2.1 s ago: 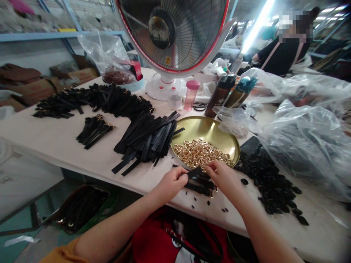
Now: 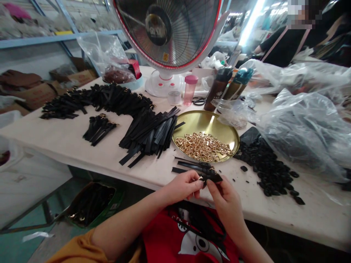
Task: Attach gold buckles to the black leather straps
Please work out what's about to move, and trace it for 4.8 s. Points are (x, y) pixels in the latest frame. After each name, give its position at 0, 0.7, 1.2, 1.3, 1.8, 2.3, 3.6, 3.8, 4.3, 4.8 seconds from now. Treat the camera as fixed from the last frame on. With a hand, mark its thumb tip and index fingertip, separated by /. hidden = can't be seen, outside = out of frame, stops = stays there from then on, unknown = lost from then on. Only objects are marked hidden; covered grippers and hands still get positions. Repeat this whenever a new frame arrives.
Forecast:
black leather strap: (207, 178) (213, 181) (213, 181) (212, 182) (211, 185) (211, 179) (203, 179) (203, 178) (203, 182) (204, 183)
small black leather slider: hidden hidden hidden hidden hidden (244, 166) (212, 179) (212, 178) (209, 181) (211, 182)
left hand: (205, 184)/(201, 187) (206, 186)/(202, 190) (207, 188)/(203, 190) (207, 189)/(203, 191) (211, 191)/(198, 189) (210, 183)/(209, 184) (200, 185)/(200, 189) (201, 182)/(201, 187) (201, 185)/(202, 190) (205, 185)/(206, 189)
right hand: (208, 181)/(208, 186) (209, 183)/(209, 188) (208, 184)/(208, 192) (208, 184)/(207, 192) (208, 186)/(207, 188) (247, 168)/(246, 168) (215, 179)/(214, 179) (215, 179)/(213, 178) (213, 182)/(212, 179) (217, 183)/(216, 180)

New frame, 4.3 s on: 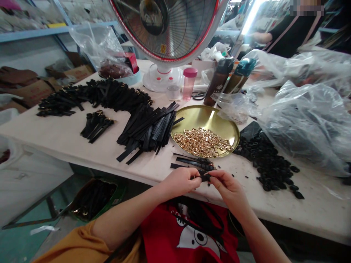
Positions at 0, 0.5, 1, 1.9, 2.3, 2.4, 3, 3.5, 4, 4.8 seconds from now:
black leather strap: (201, 178) (202, 179) (204, 179) (208, 179) (207, 187) (205, 187) (204, 181) (204, 187) (206, 186) (194, 170)
gold buckle: hidden hidden hidden (199, 176) (208, 185) (212, 184) (226, 182) (219, 191) (223, 192) (214, 174)
small black leather slider: (207, 177) (209, 177) (211, 177) (209, 179) (211, 187) (210, 190) (212, 181) (209, 187) (209, 186) (205, 174)
left hand: (199, 181)/(200, 185) (203, 181)/(204, 185) (205, 183)/(206, 187) (203, 180)/(198, 176) (205, 185)/(202, 183) (206, 189)/(203, 184) (210, 190)/(206, 182) (204, 192)/(205, 188) (208, 193)/(208, 177) (159, 133)/(156, 132)
right hand: (211, 178)/(210, 175) (215, 178)/(214, 176) (215, 178)/(211, 175) (219, 175)/(209, 176) (211, 184)/(205, 185) (211, 189)/(205, 189) (210, 178)/(212, 174) (208, 187)/(207, 187) (213, 186)/(203, 181) (217, 169)/(214, 166)

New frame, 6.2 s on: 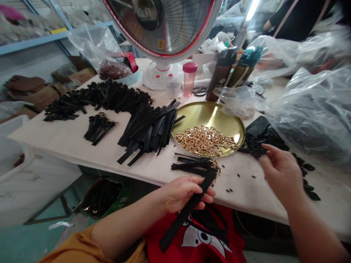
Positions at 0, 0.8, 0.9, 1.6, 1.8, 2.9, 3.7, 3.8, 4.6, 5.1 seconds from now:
black leather strap: (190, 207) (194, 199) (194, 198) (199, 184) (201, 179) (207, 181) (198, 166) (196, 162) (197, 172) (201, 176)
small black leather slider: (263, 151) (218, 184) (217, 185) (215, 184) (212, 178) (201, 181) hidden hidden hidden hidden
gold buckle: hidden hidden hidden hidden hidden hidden (226, 143) (223, 144) (210, 173) (216, 185)
left hand: (203, 195)/(212, 188) (205, 194)/(213, 188) (202, 193)/(210, 186) (202, 188)/(205, 185) (204, 186)/(203, 188) (202, 182)/(204, 169) (197, 167)/(195, 168) (199, 167)/(195, 166) (199, 178)/(198, 174) (199, 184)/(199, 188)
right hand: (260, 156)/(259, 146) (219, 186)/(219, 182) (219, 187)/(217, 177) (219, 183)/(218, 177) (215, 180)/(215, 179) (205, 186)/(203, 178) (225, 143)/(227, 145) (220, 146)/(223, 147) (212, 173)/(212, 174) (214, 171)/(213, 176)

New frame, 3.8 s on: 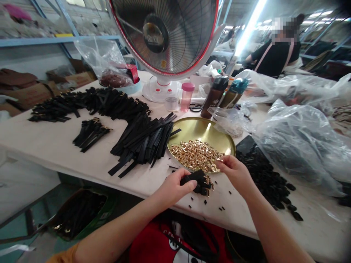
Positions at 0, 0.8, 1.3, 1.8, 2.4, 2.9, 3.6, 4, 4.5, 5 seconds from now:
black leather strap: (192, 178) (194, 189) (197, 193) (199, 192) (200, 201) (202, 202) (201, 203) (205, 200) stops
gold buckle: (218, 161) (206, 191) (212, 203) (207, 198) (210, 197) (209, 197) (210, 196) (201, 210) (203, 209) (200, 203)
left hand: (195, 184)/(192, 182) (196, 195)/(194, 191) (195, 202)/(195, 206) (205, 201)/(201, 207) (196, 204)/(196, 210) (200, 208)/(202, 208) (199, 210)/(200, 211) (204, 208)/(199, 212) (204, 207)/(200, 213) (203, 213)/(198, 215)
right hand: (215, 163)/(218, 164) (208, 191)/(208, 192) (210, 189)/(209, 194) (209, 189)/(199, 183) (214, 196)/(212, 187) (211, 200)/(209, 189) (211, 200)/(211, 195) (209, 202)/(207, 210) (207, 205)/(202, 204) (204, 205)/(201, 201)

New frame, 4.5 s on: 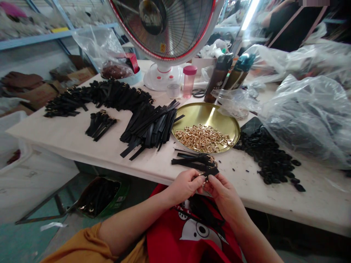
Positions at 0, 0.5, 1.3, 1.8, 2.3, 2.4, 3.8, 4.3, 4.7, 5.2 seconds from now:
black leather strap: (208, 174) (207, 173) (209, 176) (205, 167) (207, 162) (204, 163) (205, 170) (208, 171) (205, 176) (206, 174)
gold buckle: (205, 180) (202, 175) (204, 172) (207, 171) (210, 170) (207, 175) hidden hidden hidden (202, 174)
small black leather slider: hidden hidden hidden (249, 149) (221, 163) (215, 166) (212, 169) (213, 170) (209, 176) (210, 173)
left hand: (206, 177)/(203, 184) (205, 183)/(201, 185) (211, 181)/(206, 176) (206, 171)/(207, 173) (209, 165)/(208, 172) (207, 166)/(206, 174) (203, 173)/(205, 179) (206, 174)/(207, 181) (204, 178)/(202, 184) (206, 178)/(208, 173)
right hand: (209, 176)/(205, 176) (206, 176)/(204, 174) (210, 187)/(206, 183) (249, 151)/(250, 150) (222, 164)/(218, 163) (217, 167)/(212, 165) (215, 169)/(214, 170) (218, 169)/(216, 172) (212, 176)/(210, 174) (214, 172)/(213, 171)

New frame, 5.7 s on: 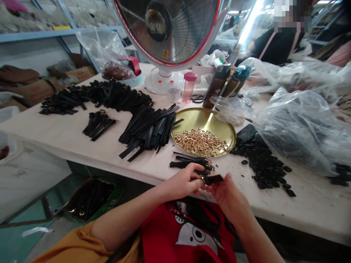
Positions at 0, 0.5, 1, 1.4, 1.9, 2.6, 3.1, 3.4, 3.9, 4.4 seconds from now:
black leather strap: (210, 180) (206, 192) (201, 184) (202, 187) (204, 195) (197, 205) (202, 192) (202, 201) (204, 199) (205, 199)
gold buckle: (202, 180) (206, 186) (217, 180) (222, 185) (222, 198) (225, 195) (223, 194) (223, 201) (227, 201) (227, 205)
small black leather slider: (208, 180) (209, 195) (207, 183) (206, 186) (206, 194) (207, 198) (205, 192) (204, 200) (207, 199) (208, 199)
left hand: (204, 183)/(205, 173) (205, 192)/(203, 187) (205, 193)/(205, 182) (201, 195)/(201, 191) (204, 195)/(204, 193) (208, 196)/(207, 192) (204, 198)/(201, 201) (205, 201)/(201, 209) (208, 199)/(202, 211) (205, 200)/(199, 210)
right hand: (224, 174)/(210, 180) (209, 191)/(202, 194) (210, 179)/(216, 181) (207, 183)/(212, 182) (208, 193)/(209, 194) (209, 192)/(211, 197) (209, 188)/(211, 191) (207, 196)/(209, 201) (211, 196)/(208, 193) (211, 197)/(206, 191)

